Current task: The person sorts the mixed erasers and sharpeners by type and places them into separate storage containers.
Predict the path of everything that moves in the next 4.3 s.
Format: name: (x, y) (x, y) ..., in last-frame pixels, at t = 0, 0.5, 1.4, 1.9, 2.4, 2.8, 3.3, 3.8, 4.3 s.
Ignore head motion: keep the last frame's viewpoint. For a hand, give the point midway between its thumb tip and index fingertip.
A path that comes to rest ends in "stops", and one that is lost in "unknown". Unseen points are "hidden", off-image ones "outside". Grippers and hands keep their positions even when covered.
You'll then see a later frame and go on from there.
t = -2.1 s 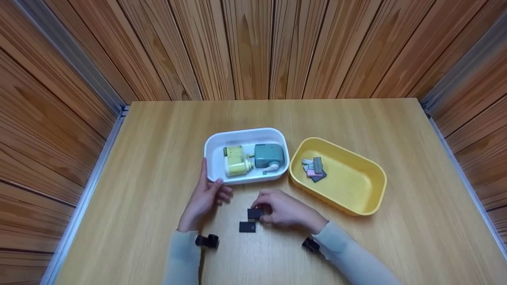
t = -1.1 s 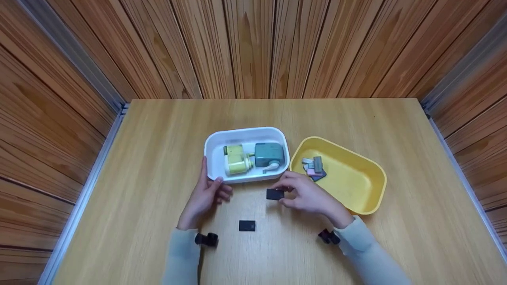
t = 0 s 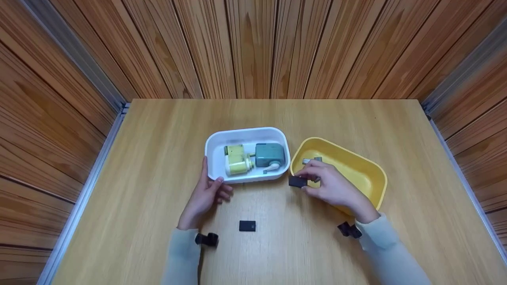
black rectangular eraser: (298, 181) (308, 176) (319, 164) (321, 160) (319, 159) (318, 166) (321, 180) (328, 187) (333, 188)
right hand: (301, 185) (312, 179) (324, 167) (326, 162) (324, 161) (324, 167) (328, 181) stops

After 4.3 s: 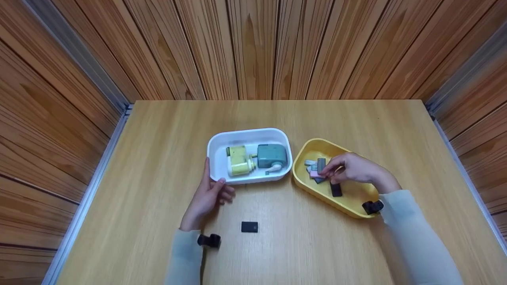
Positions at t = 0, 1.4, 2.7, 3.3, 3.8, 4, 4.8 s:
right hand: (330, 179) (316, 180) (283, 201) (271, 215) (264, 222) (262, 223) (256, 229)

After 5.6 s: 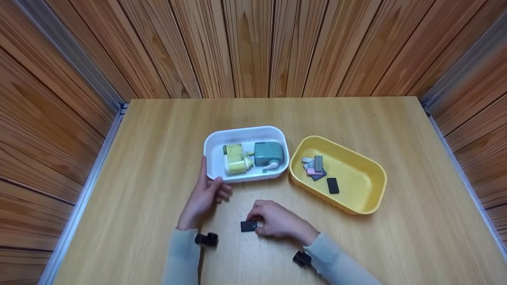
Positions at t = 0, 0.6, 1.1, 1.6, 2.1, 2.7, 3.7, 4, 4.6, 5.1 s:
black rectangular eraser: (249, 226) (252, 226) (257, 220) (270, 206) (283, 194) (298, 181) (313, 163) (317, 159) stops
right hand: (255, 227) (258, 227) (264, 221) (276, 207) (290, 196) (304, 183) (318, 166) (324, 161) stops

